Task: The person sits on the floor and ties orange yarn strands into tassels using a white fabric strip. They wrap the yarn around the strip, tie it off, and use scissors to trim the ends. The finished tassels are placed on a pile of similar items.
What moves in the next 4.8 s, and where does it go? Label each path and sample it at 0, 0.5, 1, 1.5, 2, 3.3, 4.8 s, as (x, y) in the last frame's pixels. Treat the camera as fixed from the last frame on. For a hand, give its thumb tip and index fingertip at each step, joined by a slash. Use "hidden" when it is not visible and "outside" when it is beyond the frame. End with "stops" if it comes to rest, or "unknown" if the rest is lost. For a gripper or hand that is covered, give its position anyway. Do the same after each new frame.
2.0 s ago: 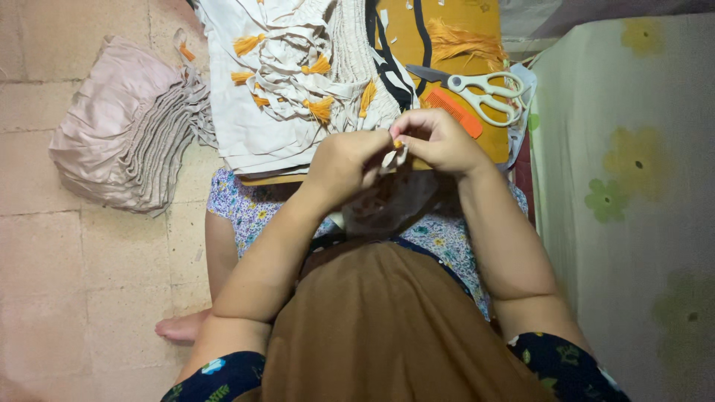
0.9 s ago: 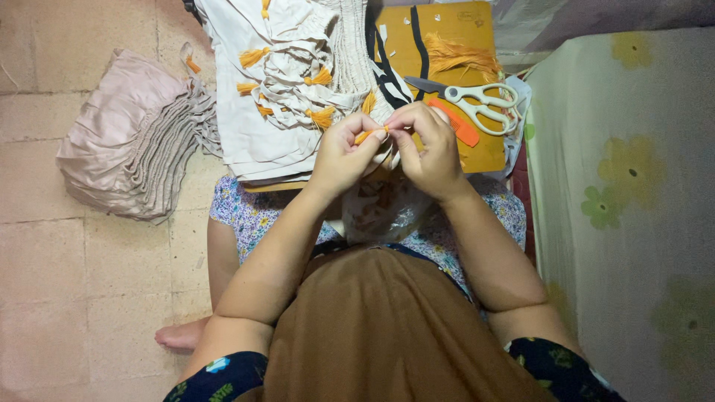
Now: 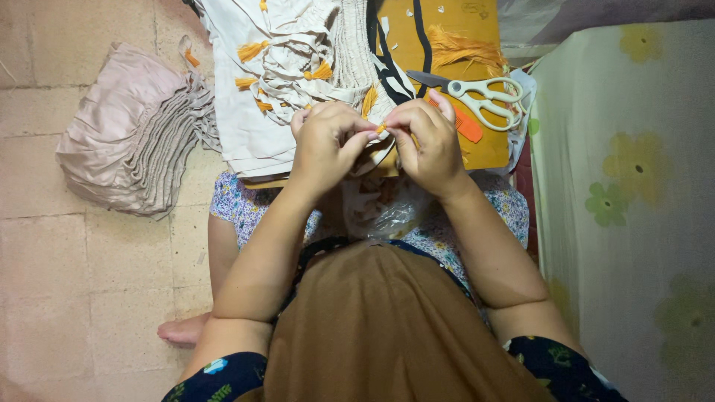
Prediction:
orange tassel on white drawstring: (380, 130) (377, 136) (374, 136) (362, 132) (364, 135) (367, 134) (385, 134)
right hand: (384, 126)/(390, 126) (381, 132)/(385, 133) (379, 136)/(383, 136) (385, 133)/(387, 131) (385, 131)/(384, 124) (384, 137)/(384, 135) (402, 118)/(403, 128)

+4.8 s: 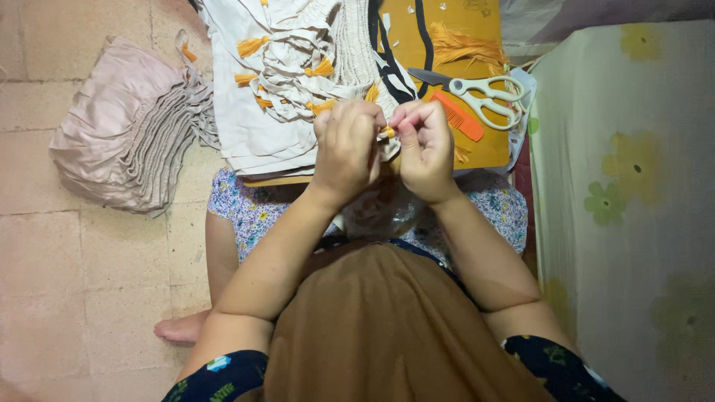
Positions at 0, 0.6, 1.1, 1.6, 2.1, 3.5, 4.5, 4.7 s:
orange tassel on white drawstring: (387, 132) (386, 118) (392, 121) (382, 141) (393, 140) (382, 118) (365, 97) (369, 96)
left hand: (374, 127)/(377, 130) (371, 128)/(379, 131) (387, 134)/(389, 135) (383, 133)/(385, 137) (384, 130)/(388, 129) (386, 137)/(372, 123) (372, 113)/(360, 107) (378, 114)/(366, 109)
right hand: (404, 116)/(405, 126) (379, 142)/(385, 141) (397, 114)/(392, 109) (383, 142)/(390, 140) (387, 129)/(390, 129) (389, 131)/(397, 133) (393, 135)/(399, 113) (376, 136)/(374, 132)

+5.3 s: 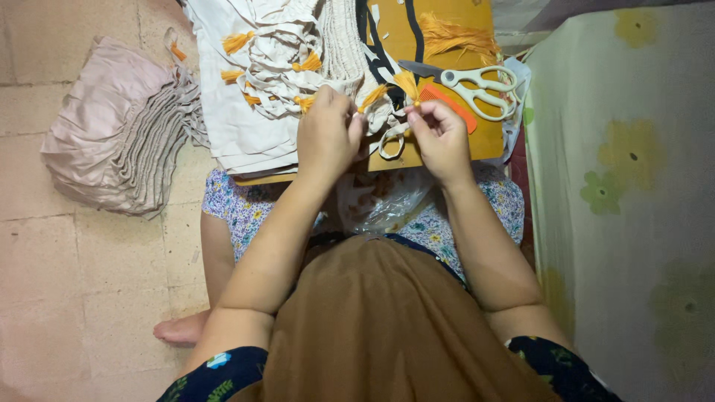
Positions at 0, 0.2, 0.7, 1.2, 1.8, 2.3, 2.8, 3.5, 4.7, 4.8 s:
orange tassel on white drawstring: (408, 86) (428, 69) (403, 97) (402, 127) (397, 125) (375, 112) (383, 121) (388, 121) (391, 134) (391, 132)
orange tassel on white drawstring: (373, 97) (342, 61) (383, 96) (387, 110) (381, 113) (372, 109) (376, 121) (383, 118) (387, 149) (386, 149)
left hand: (359, 118)/(349, 112) (346, 89)/(349, 100) (369, 120)/(375, 133) (377, 131)/(383, 143) (373, 142)/(376, 142) (367, 131)/(374, 138) (381, 142)/(377, 148) (376, 145)/(386, 144) (382, 132)/(401, 157) (381, 127)/(403, 159)
right hand: (411, 115)/(407, 107) (426, 103)/(428, 95) (381, 125)/(380, 121) (381, 139)/(383, 126) (373, 140)/(383, 116) (393, 123)/(389, 114) (376, 131)/(378, 122) (373, 131)/(374, 118) (385, 133)/(384, 123) (384, 133)/(384, 116)

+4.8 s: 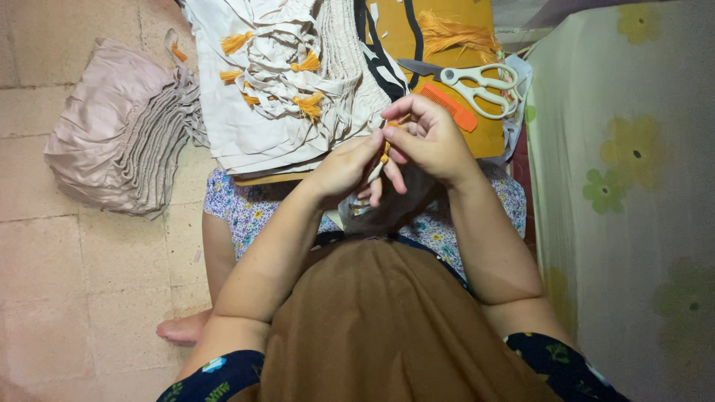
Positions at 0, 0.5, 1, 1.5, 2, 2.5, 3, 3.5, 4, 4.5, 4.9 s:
white-handled scissors: (461, 80) (461, 80) (460, 80) (485, 84) (424, 149) (420, 159) (428, 161) (429, 160) (446, 110) (450, 78) (445, 83)
orange tassel on white drawstring: (391, 132) (391, 139) (381, 138) (372, 131) (369, 117) (380, 133) (377, 135) (375, 140) (353, 133) (348, 117) (344, 117)
orange tassel on white drawstring: (387, 148) (387, 140) (377, 138) (368, 131) (365, 116) (377, 131) (373, 133) (370, 138) (348, 130) (345, 115) (340, 115)
left hand: (381, 127)/(404, 159) (389, 151)/(398, 163) (384, 148)/(390, 163) (373, 137)/(379, 150) (369, 126)/(377, 139) (388, 138)/(375, 172) (384, 135)/(382, 154) (376, 143)/(378, 159) (352, 150)/(364, 145) (347, 134)/(343, 123) (348, 128)/(339, 122)
right hand: (384, 133)/(384, 116) (397, 129)/(395, 120) (481, 101)/(483, 74) (491, 118)/(507, 71) (433, 184)/(425, 145) (426, 189)/(420, 155) (434, 185)/(427, 156) (434, 184)/(429, 160) (451, 151)/(452, 111) (463, 92)/(460, 74) (366, 137)/(372, 138)

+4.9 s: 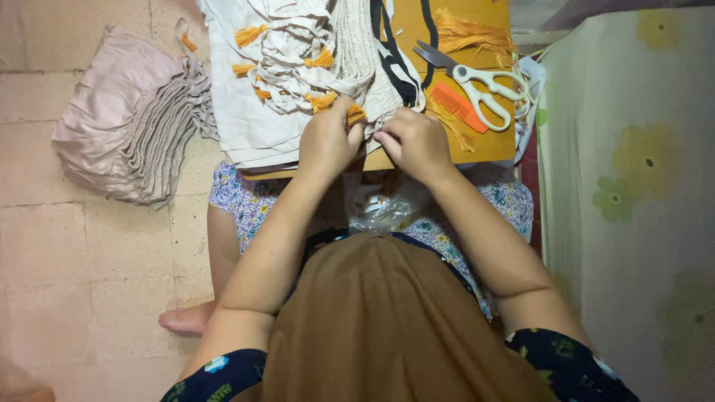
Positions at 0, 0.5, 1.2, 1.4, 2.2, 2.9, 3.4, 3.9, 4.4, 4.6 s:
orange tassel on white drawstring: (355, 114) (352, 109) (317, 68) (283, 35) (301, 36) stops
orange tassel on white drawstring: (352, 112) (347, 106) (296, 66) (303, 59) (326, 31) stops
plain white fabric drawstring: hidden hidden hidden hidden (408, 57) (369, 100) (348, 95) (357, 114) (360, 105) (359, 108)
left hand: (359, 125)/(351, 118) (362, 114)/(362, 111) (300, 55)/(338, 50) (290, 41)/(255, 13) (343, 105)/(354, 102) (335, 75)/(338, 44) (338, 85)/(348, 51) (339, 85)/(347, 60) stops
right hand: (377, 135)/(383, 135) (391, 142)/(395, 141) (401, 139)/(400, 131) (422, 115)/(418, 106) (422, 33)/(416, 36) (400, 119)/(399, 129) (356, 104)/(358, 104) (367, 97)/(369, 93) (367, 104)/(365, 112) (360, 105)/(360, 115)

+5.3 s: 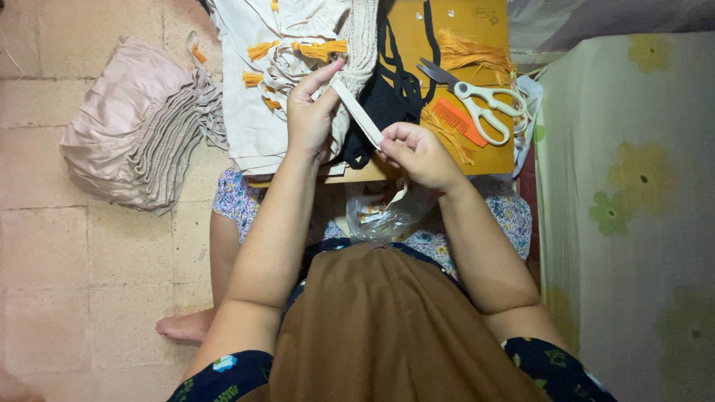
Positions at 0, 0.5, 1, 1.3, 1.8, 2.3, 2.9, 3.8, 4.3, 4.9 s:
plain white fabric drawstring: (366, 123) (373, 117) (376, 110) (377, 116) (373, 115) (372, 120) (370, 118) (375, 127) (395, 110) (401, 105)
left hand: (346, 84)/(341, 62) (331, 80)/(323, 54) (334, 82)/(327, 56) (334, 81)/(326, 56) (334, 80)/(327, 55) (331, 86)/(327, 56) (330, 81)/(324, 57) (325, 76)/(315, 56) (328, 77)/(319, 56) (333, 83)/(325, 58)
right hand: (379, 145)/(378, 147) (401, 141)/(397, 126) (410, 129)/(407, 120) (401, 140)/(401, 127) (403, 141)/(409, 140) (407, 154)/(405, 151) (409, 158)/(412, 158) (430, 169)/(419, 165) (462, 134)/(456, 128) (483, 128)/(481, 119)

